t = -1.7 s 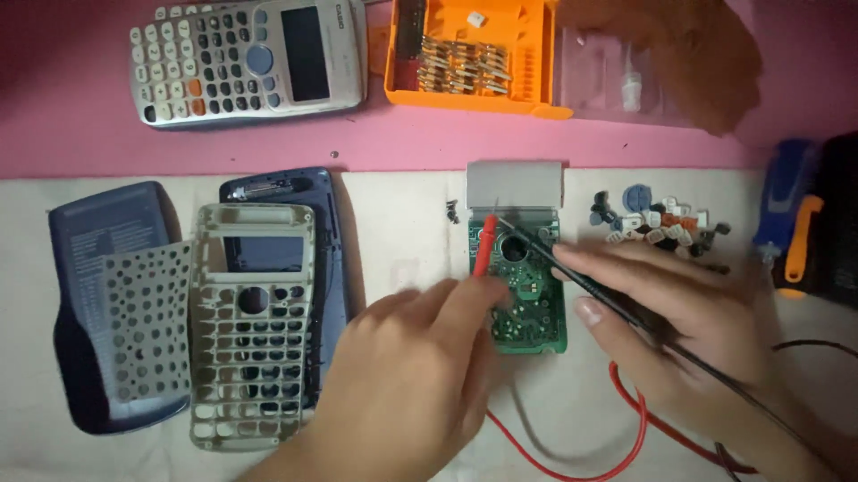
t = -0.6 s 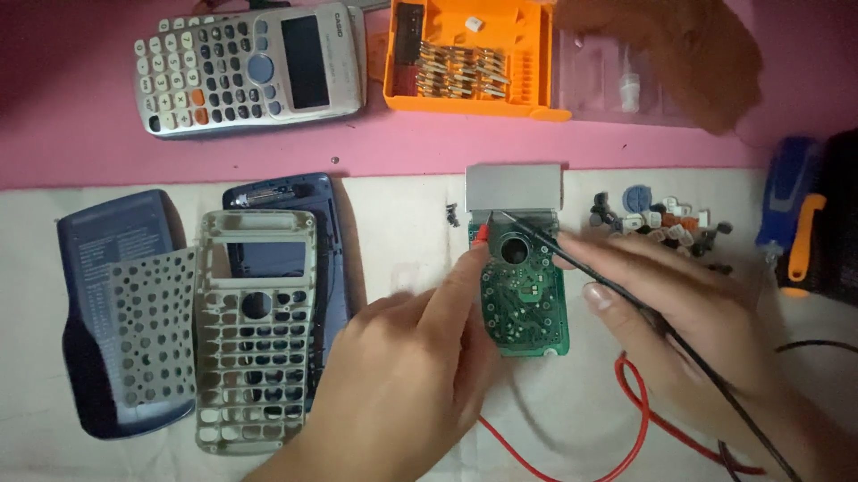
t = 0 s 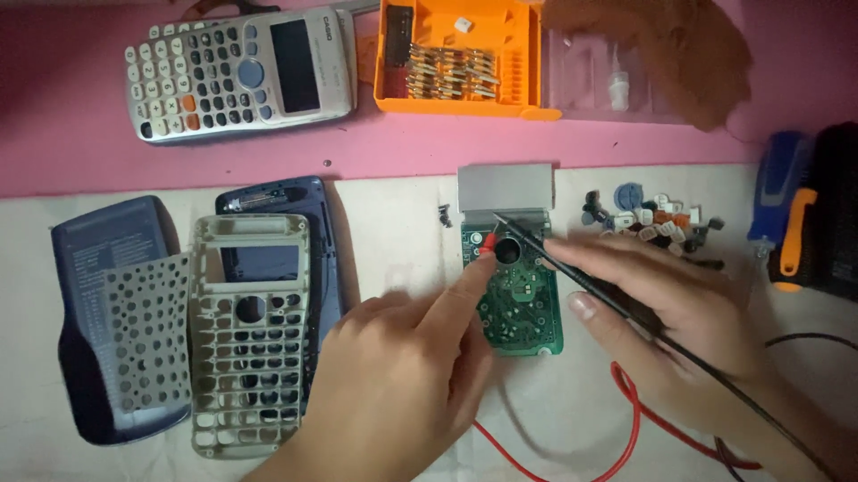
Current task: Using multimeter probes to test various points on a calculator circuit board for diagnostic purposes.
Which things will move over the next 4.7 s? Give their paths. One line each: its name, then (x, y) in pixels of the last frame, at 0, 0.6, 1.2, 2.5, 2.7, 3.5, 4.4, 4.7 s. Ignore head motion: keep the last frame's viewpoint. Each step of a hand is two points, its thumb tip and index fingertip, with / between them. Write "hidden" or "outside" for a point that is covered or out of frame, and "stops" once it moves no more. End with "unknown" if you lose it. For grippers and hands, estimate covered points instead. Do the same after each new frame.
red multimeter probe: (485, 252) (486, 245) (483, 241) (512, 261) (513, 263) (526, 279) (522, 283) (518, 284)
black multimeter probe: (587, 283) (582, 283) (581, 283) (628, 292) (621, 296) (631, 300) stops
left hand: (475, 334)/(490, 258) (475, 329)/(488, 242) (477, 327)/(486, 245) (482, 358)/(512, 271) (494, 348)/(516, 270) (491, 363)/(534, 286) (493, 375)/(526, 287) (488, 376)/(521, 292)
right hand: (579, 296)/(551, 245) (584, 306)/(549, 266) (575, 305)/(543, 264) (610, 283)/(581, 281) (615, 294)/(581, 270) (615, 293)/(583, 280) (621, 298)/(582, 294) (630, 306)/(578, 289)

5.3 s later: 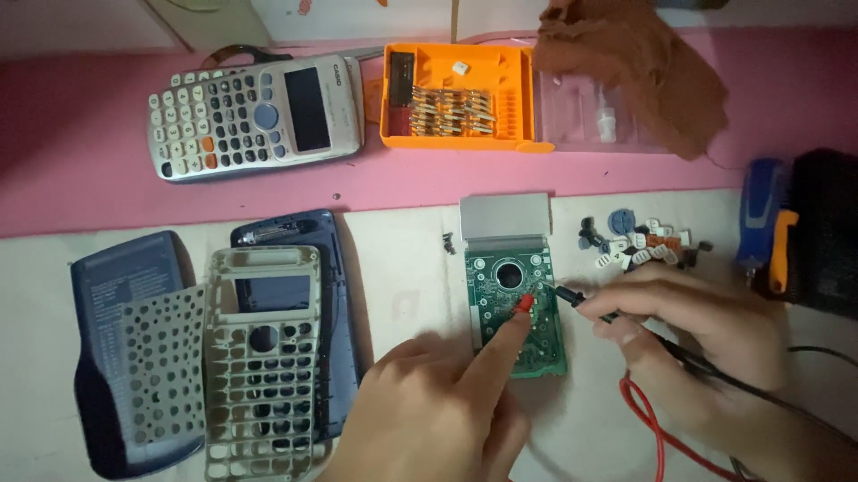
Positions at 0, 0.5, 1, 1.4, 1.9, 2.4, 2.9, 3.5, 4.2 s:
red multimeter probe: (523, 307) (522, 307) (493, 297) (498, 292) (501, 303) (503, 289) (503, 291) (512, 327) (513, 313)
black multimeter probe: (625, 325) (626, 326) (593, 324) (599, 321) (598, 327) (598, 325) (602, 333) (621, 334) (623, 350)
left hand: (504, 405)/(524, 316) (496, 397)/(529, 310) (481, 381)/(511, 306) (493, 385)/(507, 302) (489, 390)/(515, 312) (491, 382)/(511, 286) (485, 384)/(513, 286) (490, 410)/(525, 381) (503, 404)/(525, 312)
right hand: (612, 314)/(581, 313) (612, 318)/(580, 312) (590, 325)/(552, 297) (591, 324)/(554, 289) (588, 330)/(551, 298) (587, 329)/(552, 298) (585, 332)/(551, 306) (602, 328)/(574, 323) (596, 342)/(565, 341)

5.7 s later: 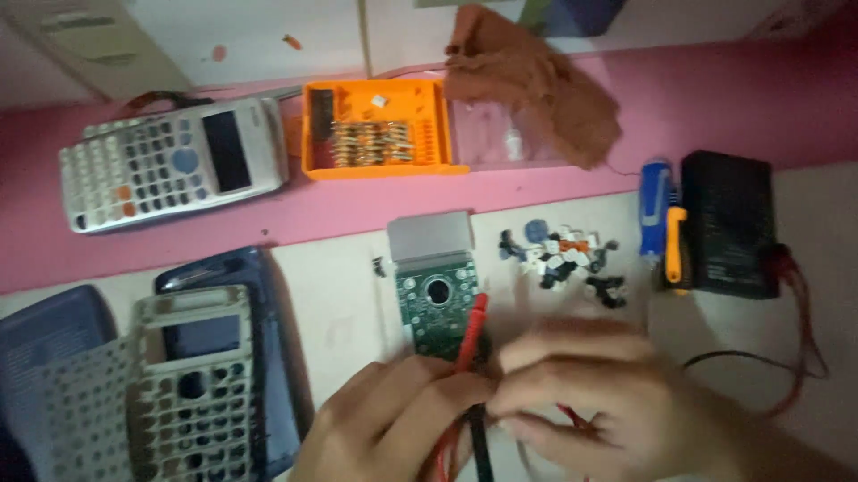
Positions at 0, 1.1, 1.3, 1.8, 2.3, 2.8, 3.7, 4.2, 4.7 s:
red multimeter probe: (466, 355) (496, 401) (494, 401) (496, 405) (496, 406) (483, 392) (482, 350) (447, 367) (426, 375)
black multimeter probe: (479, 439) outside outside outside outside outside (548, 435) (586, 377) (548, 356)
black digital multimeter: (729, 222) (766, 241) (795, 218) (585, 129) (597, 163) (608, 141) stops
left hand: (471, 407)/(494, 388) (501, 460)/(521, 446) (503, 470)/(521, 446) (523, 477)/(524, 451) (518, 472)/(523, 452) (505, 462)/(512, 436) (495, 416)/(513, 385) (432, 395)/(465, 340) (432, 395)/(425, 375)
right hand: (499, 412)/(495, 412) (703, 266)/(722, 228) (745, 261)/(815, 186) (582, 187)/(587, 89) (561, 222)/(609, 117) (605, 217)/(627, 127) (507, 389)/(453, 353) (594, 343)/(513, 344) (506, 338)/(499, 328)

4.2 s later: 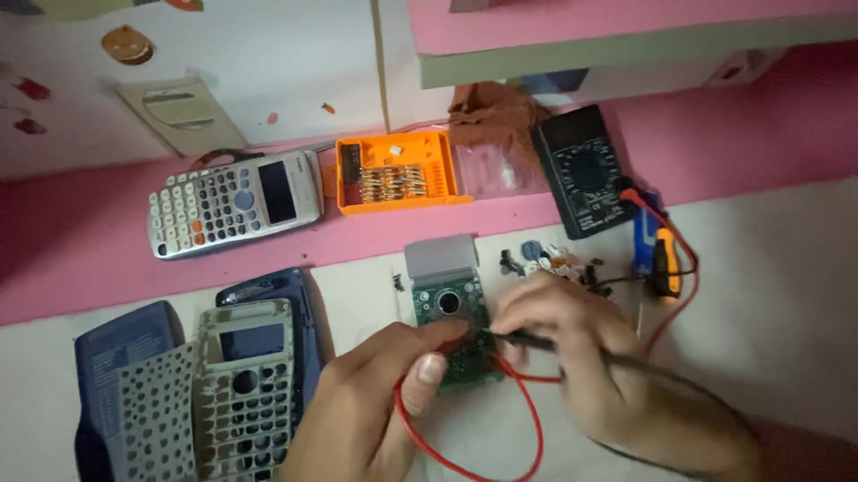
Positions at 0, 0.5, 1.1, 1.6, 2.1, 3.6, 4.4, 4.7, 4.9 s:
red multimeter probe: (449, 345) (435, 369) (446, 362) (446, 359) (451, 354) (445, 352) stops
black multimeter probe: (558, 348) (536, 347) (558, 361) (543, 346) (540, 344) (536, 343) stops
left hand: (436, 360)/(465, 329) (440, 387)/(434, 368) (462, 402)/(450, 405) (465, 404)/(452, 401) (453, 405)/(470, 373) (459, 389)/(462, 386) (457, 385)/(460, 381) (459, 389)/(464, 380) (455, 388)/(459, 391)
right hand: (559, 318)/(502, 329) (500, 333)/(495, 327) (552, 317)/(524, 374) (519, 313)/(509, 343) (521, 308)/(493, 343) (508, 325)/(490, 333) stops

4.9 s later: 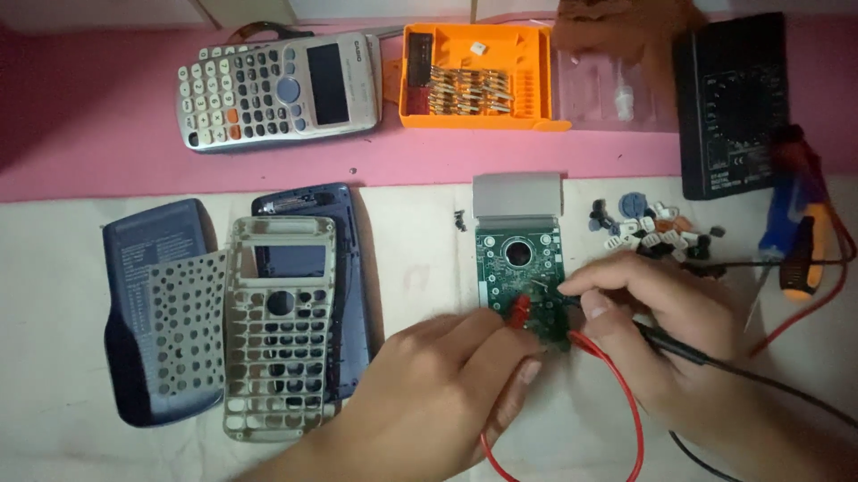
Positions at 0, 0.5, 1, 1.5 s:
left hand: (530, 359)/(531, 361) (522, 358)/(522, 357) (522, 361)/(510, 384) (522, 356)/(513, 367)
right hand: (593, 294)/(567, 296) (587, 301)/(560, 301) (576, 302)/(556, 299) (581, 297)/(556, 299)

